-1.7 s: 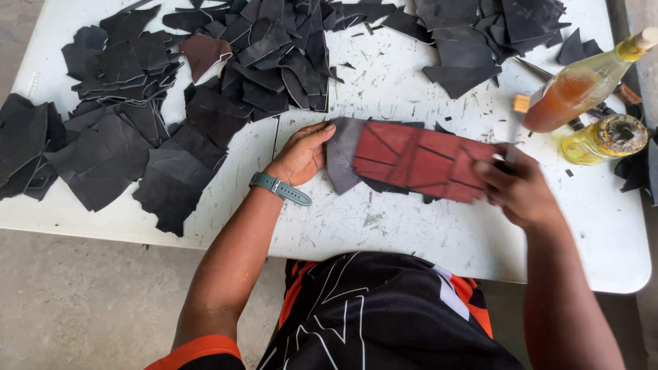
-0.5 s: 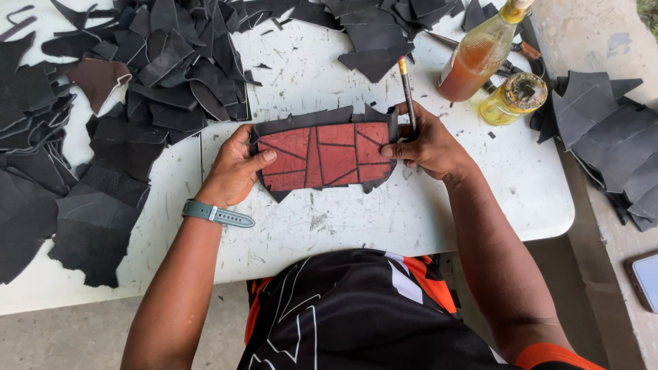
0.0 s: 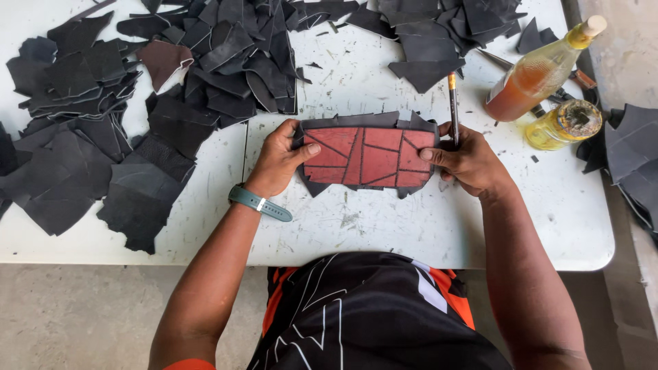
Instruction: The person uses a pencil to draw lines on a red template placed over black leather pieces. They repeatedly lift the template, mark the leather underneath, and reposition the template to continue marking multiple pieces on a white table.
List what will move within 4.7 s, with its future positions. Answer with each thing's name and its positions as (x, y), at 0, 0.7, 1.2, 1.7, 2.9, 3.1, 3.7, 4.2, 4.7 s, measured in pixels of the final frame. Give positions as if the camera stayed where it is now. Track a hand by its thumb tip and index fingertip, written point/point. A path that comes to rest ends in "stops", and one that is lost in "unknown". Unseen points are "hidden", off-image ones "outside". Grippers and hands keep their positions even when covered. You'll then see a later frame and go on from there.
red template with black lines: (368, 157) (468, 196) (533, 211) stops
black leather patchwork panel: (367, 154) (348, 150) (369, 123) (399, 82) (401, 84) (405, 88) (403, 97) (383, 80) (362, 93)
black pencil with eraser: (453, 113) (550, 163) (461, 80) (520, 100) (528, 101) (531, 103) (528, 105) (491, 182) (427, 153)
left hand: (316, 147)/(314, 129) (307, 147)/(300, 132) (302, 120)/(306, 90) (402, 133)/(402, 110) (410, 124)/(401, 98) (412, 128)/(402, 100) (412, 140)/(412, 121) (395, 124)/(394, 109) (396, 123)/(397, 113)
right hand: (419, 152)/(429, 139) (521, 193)/(524, 176) (427, 151)/(422, 138) (430, 139)/(431, 136) (435, 133)/(437, 115) (436, 139)/(438, 111) (432, 151)/(438, 132) (442, 142)/(480, 136) (420, 152)/(420, 144)

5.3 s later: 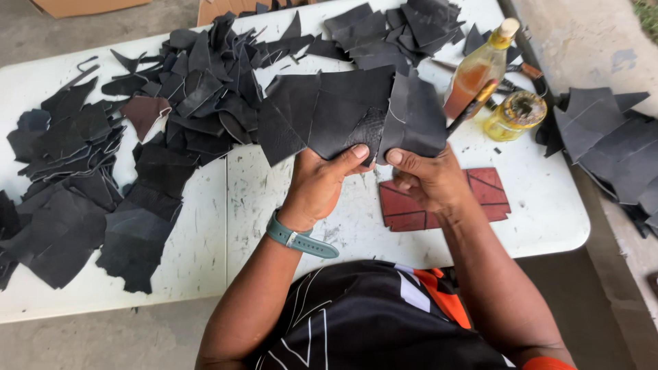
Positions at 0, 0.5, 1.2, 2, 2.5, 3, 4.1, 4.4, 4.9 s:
black leather patchwork panel: (353, 113) (349, 124) (385, 179) (350, 204) (366, 194) (374, 192) (365, 204) (366, 199) (368, 195)
black pencil with eraser: (468, 112) (465, 120) (509, 141) (424, 138) (453, 135) (461, 135) (455, 141) stops
left hand: (361, 151)/(361, 129) (363, 152)/(354, 128) (298, 136)/(342, 126) (362, 188)/(376, 176) (378, 167)/(378, 169) (380, 164)/(376, 161) (375, 160)/(385, 157) (377, 164)/(378, 167) (380, 165)/(375, 162)
right hand: (395, 157)/(397, 148) (387, 156)/(393, 145) (408, 192)/(410, 177) (403, 182)/(397, 167) (401, 167)/(406, 165) (397, 170)/(407, 171) (399, 168)/(403, 169) (397, 170)/(402, 172) (395, 171)/(402, 174)

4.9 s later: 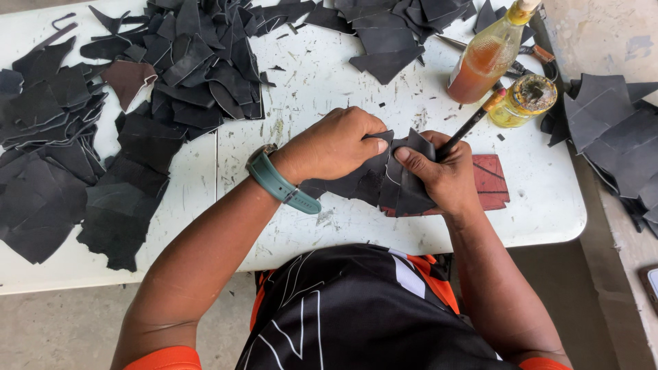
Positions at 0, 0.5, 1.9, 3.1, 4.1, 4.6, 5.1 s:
red template with black lines: (485, 182) (485, 182) (485, 182) (485, 182) (485, 182) (440, 184) (516, 194)
black leather patchwork panel: (370, 177) (373, 190) (367, 190) (356, 170) (348, 181) (347, 165) (352, 159)
black pencil with eraser: (467, 126) (467, 123) (447, 121) (396, 215) (391, 205) (474, 158) hidden
left hand: (386, 145)/(380, 141) (379, 169)/(389, 147) (378, 174)/(387, 138) (368, 180)/(371, 167) (362, 148)/(355, 151) (300, 144)/(280, 112) (294, 142)/(303, 135)
right hand: (401, 152)/(407, 156) (421, 139)/(417, 138) (401, 173)/(401, 169) (406, 209)/(391, 181) (404, 209)/(391, 181) (450, 195)/(485, 151) (571, 188)/(569, 182)

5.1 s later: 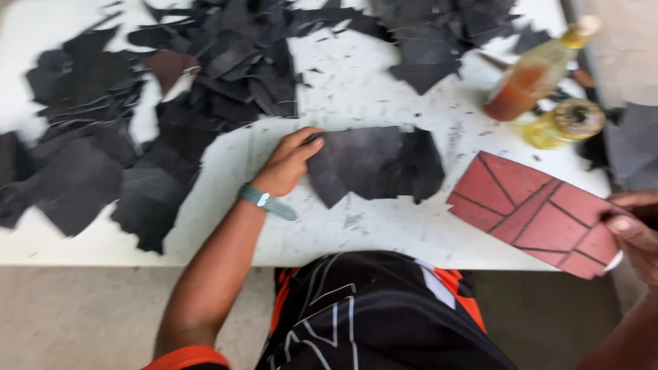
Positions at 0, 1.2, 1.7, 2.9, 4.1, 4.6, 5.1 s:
red template with black lines: (537, 214) (406, 152) (408, 130) (389, 142) (389, 154) (368, 163) (365, 164)
black leather patchwork panel: (374, 164) (379, 151) (376, 135) (386, 143) (374, 162) (378, 170) (377, 170)
black pencil with eraser: hidden (460, 118) (478, 119) (481, 123) (459, 130) (457, 144) (453, 145)
left hand: (320, 143)/(328, 137) (336, 155)/(344, 123) (327, 133)/(331, 110) (333, 143)/(335, 118) (325, 153)/(324, 124) (325, 162)/(322, 142) (323, 163)/(334, 127)
right hand: (594, 213)/(592, 208) (452, 153)/(446, 152) (439, 160)/(442, 133) (447, 147)/(449, 134) (424, 166)/(443, 149) (427, 179)/(444, 152) (429, 179)/(446, 153)

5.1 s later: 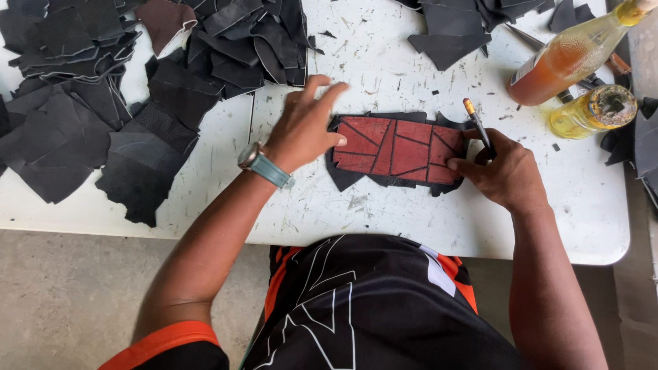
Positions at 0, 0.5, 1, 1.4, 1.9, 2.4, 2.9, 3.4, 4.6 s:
red template with black lines: (398, 150) (397, 147) (415, 136) (419, 142) (396, 149) (412, 139) (416, 136) (392, 150) (392, 151)
black pencil with eraser: (480, 129) (538, 67) (335, 107) (336, 124) (341, 82) (348, 105) (338, 100) (365, 75) (392, 84)
left hand: (337, 142)/(352, 102) (407, 191)/(403, 145) (415, 191)/(406, 155) (418, 193)/(411, 168) (413, 198)/(417, 148) (413, 194)/(405, 168) (415, 194)/(408, 159) (406, 175)/(420, 153) (418, 179)/(435, 151)
right hand: (450, 166)/(470, 138) (484, 82)/(460, 88) (325, 138)/(339, 134) (330, 132)/(346, 123) (337, 111)/(341, 105) (330, 133)/(343, 130) (330, 131)/(342, 123) (342, 102)/(347, 101) (389, 109)/(394, 104)

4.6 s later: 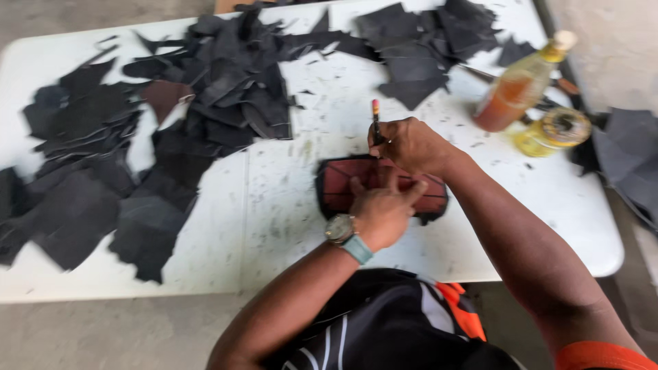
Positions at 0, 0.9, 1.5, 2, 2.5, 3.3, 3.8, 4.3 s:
red template with black lines: (385, 185) (386, 192) (386, 181) (387, 176) (391, 174) (378, 178) stops
black pencil with eraser: (376, 127) (393, 126) (437, 116) (401, 102) (480, 126) (475, 167) (474, 168) (470, 173)
left hand: (412, 208)/(424, 181) (414, 208)/(426, 180) (417, 206)/(426, 179) (426, 202)/(437, 179) (424, 201)/(428, 172) (412, 202)/(422, 171) stops
right hand: (377, 149)/(380, 143) (381, 144)/(385, 146) (426, 147)/(424, 141) (392, 144)/(396, 140) (454, 147)/(456, 144) (449, 175)/(451, 172) (447, 191)/(450, 187) (441, 193)/(444, 191)

